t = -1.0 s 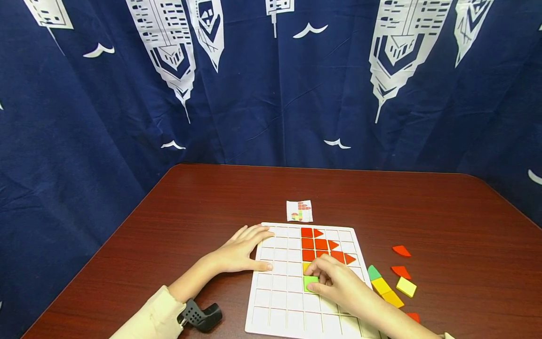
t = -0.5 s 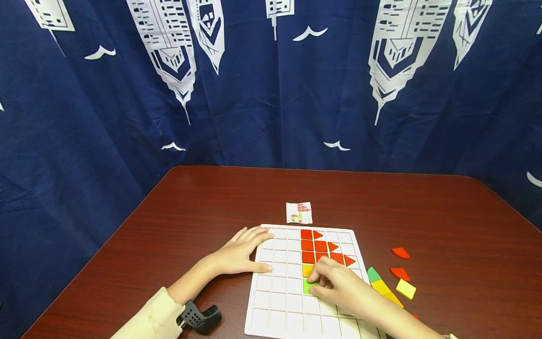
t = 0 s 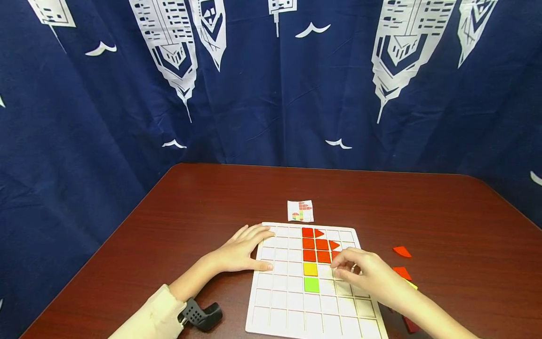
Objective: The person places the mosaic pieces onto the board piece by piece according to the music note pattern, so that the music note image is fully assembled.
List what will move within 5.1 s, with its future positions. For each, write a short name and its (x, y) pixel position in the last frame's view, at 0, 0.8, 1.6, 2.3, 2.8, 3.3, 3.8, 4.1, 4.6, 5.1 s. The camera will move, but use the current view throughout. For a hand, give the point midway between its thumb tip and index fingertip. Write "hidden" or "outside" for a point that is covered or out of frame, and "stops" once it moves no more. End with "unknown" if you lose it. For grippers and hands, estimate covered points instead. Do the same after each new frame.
orange square tile: (394, 301) (393, 301) (401, 288) (398, 278) (339, 280) (315, 298) (313, 301) stops
right hand: (338, 271) (394, 293) (400, 293) (394, 281) (337, 280) (313, 293) (314, 301) (314, 303) (333, 289) (378, 258)

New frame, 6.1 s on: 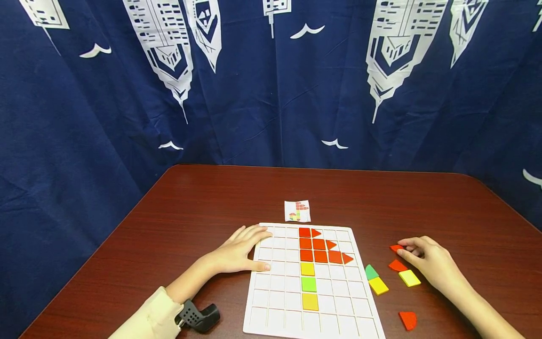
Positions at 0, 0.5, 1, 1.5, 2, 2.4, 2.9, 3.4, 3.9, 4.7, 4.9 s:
red quarter-circle tile: (397, 249) (398, 248) (385, 250) (328, 286) (311, 315) (310, 320) stops
right hand: (403, 248) (403, 249) (388, 248) (332, 282) (315, 310) (313, 316) (314, 320) (326, 312) (373, 288) (412, 280) (413, 277)

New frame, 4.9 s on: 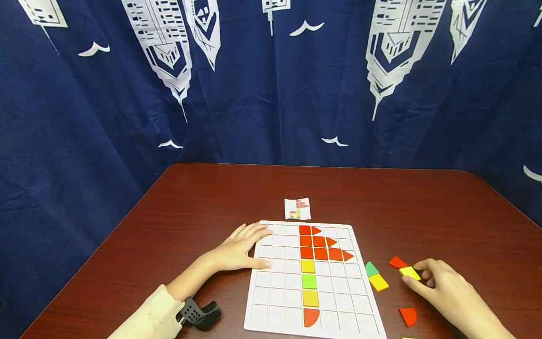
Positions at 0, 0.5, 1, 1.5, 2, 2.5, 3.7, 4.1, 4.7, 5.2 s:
yellow square tile: (410, 273) (410, 271) (403, 266) (331, 285) (296, 307) (294, 315) stops
right hand: (413, 274) (413, 272) (404, 263) (332, 282) (297, 304) (297, 312) (369, 296) (406, 326) outside outside

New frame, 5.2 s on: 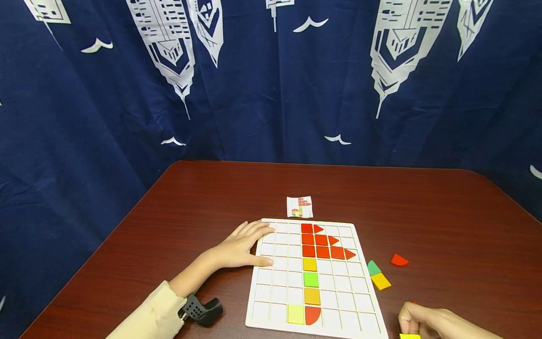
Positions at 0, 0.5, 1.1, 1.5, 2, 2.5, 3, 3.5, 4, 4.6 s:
yellow square tile: (410, 336) (349, 312) (300, 289) (296, 290) (296, 294) stops
right hand: outside (350, 310) (302, 286) (301, 287) (301, 292) (304, 290) (351, 273) (396, 256) (410, 289) (412, 297)

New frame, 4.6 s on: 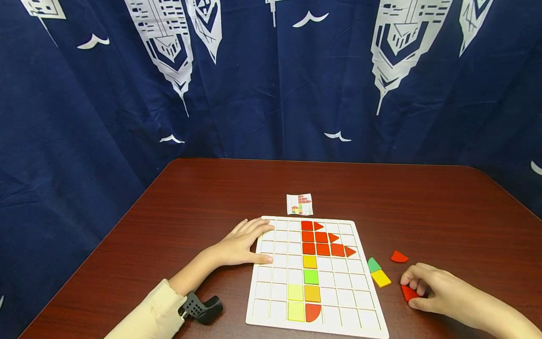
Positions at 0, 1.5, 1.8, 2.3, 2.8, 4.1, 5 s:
red quarter-circle tile: (410, 294) (298, 274) (294, 276) stops
right hand: (412, 295) (298, 271) (293, 273) (293, 275) (340, 257) (398, 257) (389, 254)

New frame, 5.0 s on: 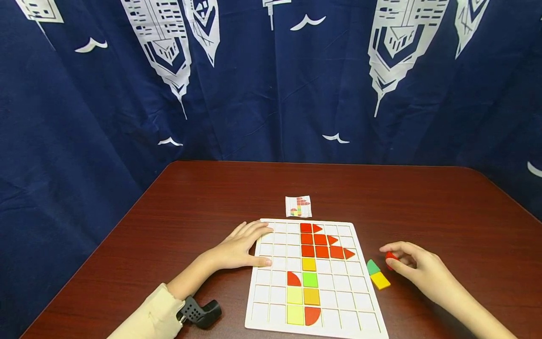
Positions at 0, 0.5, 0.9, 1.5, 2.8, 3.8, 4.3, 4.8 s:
red quarter-circle tile: (390, 256) (348, 266) (301, 270) (280, 275) stops
orange square tile: (380, 281) (380, 281) (380, 281) (380, 281) (380, 281) (378, 281) (385, 276) (392, 275)
right hand: (388, 256) (350, 262) (306, 268) (281, 275) (313, 266) (385, 276) (386, 276) (393, 274)

